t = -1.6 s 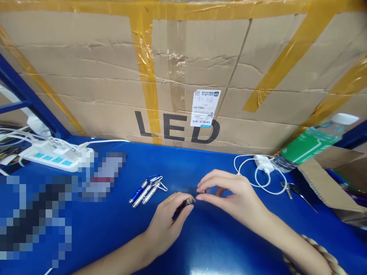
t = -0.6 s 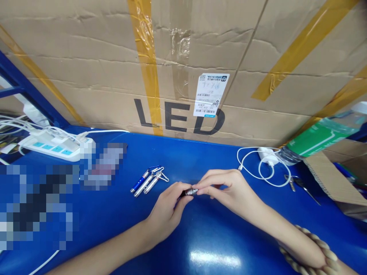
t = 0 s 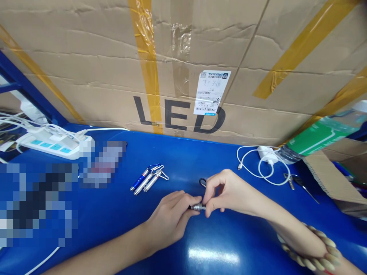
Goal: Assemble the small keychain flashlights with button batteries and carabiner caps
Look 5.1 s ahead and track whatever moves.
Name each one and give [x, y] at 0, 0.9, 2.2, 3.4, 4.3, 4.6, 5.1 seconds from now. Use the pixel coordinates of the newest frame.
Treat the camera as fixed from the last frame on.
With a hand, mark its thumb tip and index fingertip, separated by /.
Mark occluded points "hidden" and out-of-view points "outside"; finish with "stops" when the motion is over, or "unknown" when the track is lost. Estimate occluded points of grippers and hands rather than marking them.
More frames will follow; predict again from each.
black flashlight body: [194, 207] [185, 187] [189, 192] [191, 190] [192, 197] [192, 200] [189, 197]
left hand: [196, 205]/[203, 203] [187, 188]/[194, 187] [191, 193]/[196, 200] [191, 193]/[200, 192] [190, 198]/[198, 205] [191, 201]/[197, 205] [189, 197]/[190, 205]
right hand: [200, 215]/[203, 208] [199, 186]/[191, 182] [199, 190]/[198, 192] unknown

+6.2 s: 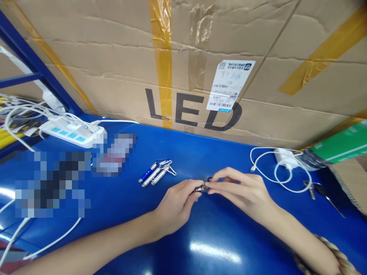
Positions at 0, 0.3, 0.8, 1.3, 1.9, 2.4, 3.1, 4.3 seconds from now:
black flashlight body: [199, 189] [202, 196] [200, 200] [198, 195] [198, 192] [205, 202] [200, 196] [196, 185]
left hand: [196, 191]/[206, 192] [200, 196]/[209, 201] [201, 201]/[202, 209] [199, 193]/[200, 200] [200, 191]/[200, 197] [206, 201]/[206, 208] [202, 196]/[213, 190] [197, 186]/[204, 185]
right hand: [215, 188]/[206, 187] [217, 191]/[211, 199] [208, 201]/[211, 204] [206, 195]/[214, 203] [205, 192]/[208, 197] [208, 204]/[213, 202] [206, 198]/[211, 204] [208, 186]/[207, 181]

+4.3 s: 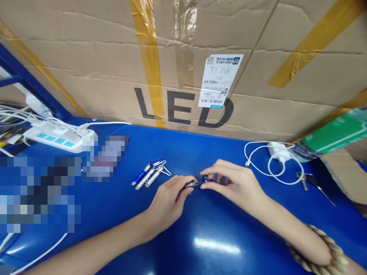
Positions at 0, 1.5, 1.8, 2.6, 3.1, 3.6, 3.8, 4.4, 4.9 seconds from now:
black flashlight body: [190, 185] [192, 192] [192, 192] [192, 191] [197, 202] [193, 193] [190, 186] [194, 195] [191, 187]
left hand: [190, 186]/[198, 185] [194, 190]/[194, 199] [192, 190]/[193, 199] [194, 189]/[196, 193] [202, 200]/[197, 211] [193, 191]/[204, 187] [191, 185]/[200, 186] [195, 196]/[197, 200] [191, 188]/[200, 187]
right hand: [201, 185]/[200, 180] [198, 191]/[208, 200] [196, 193]/[206, 199] [197, 191]/[205, 198] [198, 209]/[209, 207] [194, 191]/[208, 216] [193, 187]/[203, 201] [196, 198]/[201, 198] [192, 192]/[205, 197]

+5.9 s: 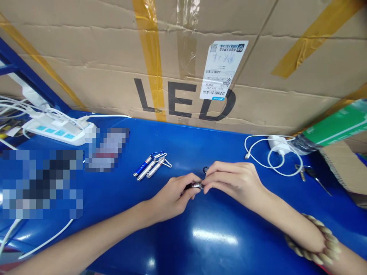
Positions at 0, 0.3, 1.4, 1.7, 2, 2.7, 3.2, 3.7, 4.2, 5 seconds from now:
black flashlight body: [194, 186] [193, 186] [193, 179] [190, 173] [194, 178] [195, 185] [193, 183] [193, 183] [195, 180] [183, 168]
cap with black carabiner: [205, 171] [207, 173] [204, 165] [203, 164] [202, 163] [204, 167] [204, 164] [205, 165] [206, 167] [206, 173]
left hand: [197, 187]/[201, 193] [196, 187]/[196, 191] [194, 178]/[204, 176] [190, 174]/[198, 174] [193, 177]/[200, 180] [197, 183]/[202, 188] [194, 180]/[197, 187] [195, 181]/[199, 184] [195, 180]/[204, 179] [187, 166]/[186, 180]
right hand: [204, 184]/[203, 188] [201, 182]/[203, 187] [194, 180]/[206, 184] [201, 177]/[197, 172] [206, 177]/[199, 177] [199, 184]/[204, 190] [193, 186]/[208, 189] [194, 185]/[208, 189] [198, 179]/[205, 181] [211, 176]/[206, 178]

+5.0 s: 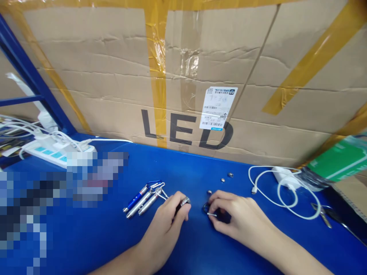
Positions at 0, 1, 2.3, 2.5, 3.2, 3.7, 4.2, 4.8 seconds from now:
black flashlight body: [183, 203] [187, 208] [187, 220] [191, 223] [197, 221] [193, 220] [194, 224] [198, 224]
cap with black carabiner: [210, 212] [210, 219] [210, 219] [210, 219] [208, 219] stops
silver button battery: [223, 180] [221, 188] [216, 224] [210, 221] [207, 215] hidden hidden hidden
left hand: [188, 202]/[186, 220] [191, 207]/[199, 212] [196, 222]/[198, 216] [199, 225]/[198, 216] [198, 223]/[206, 219] [196, 221]/[201, 220] [198, 227]/[203, 226] [200, 226]/[204, 225]
right hand: [216, 216]/[210, 219] [221, 190]/[217, 186] [220, 231]/[217, 234] [217, 226]/[211, 226] [212, 215]/[204, 207] [209, 219]/[204, 219] [212, 212]/[206, 215] [202, 213]/[198, 215]

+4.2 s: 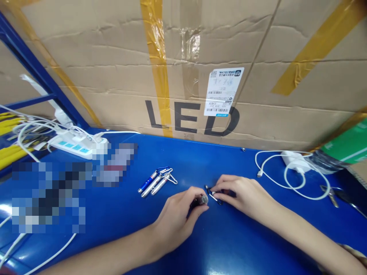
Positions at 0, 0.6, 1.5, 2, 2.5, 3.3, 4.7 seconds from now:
silver button battery: [243, 149] [243, 149] [243, 149] [243, 149] [243, 149] [243, 149] [222, 161]
silver button battery: [208, 176] [208, 176] [208, 176] [210, 177] [210, 187] hidden hidden
right hand: [217, 193]/[211, 195] [206, 192]/[203, 194] [214, 178]/[211, 170] [213, 179]/[206, 178] [210, 193]/[206, 190] [237, 156]/[237, 147] [227, 163]/[219, 161]

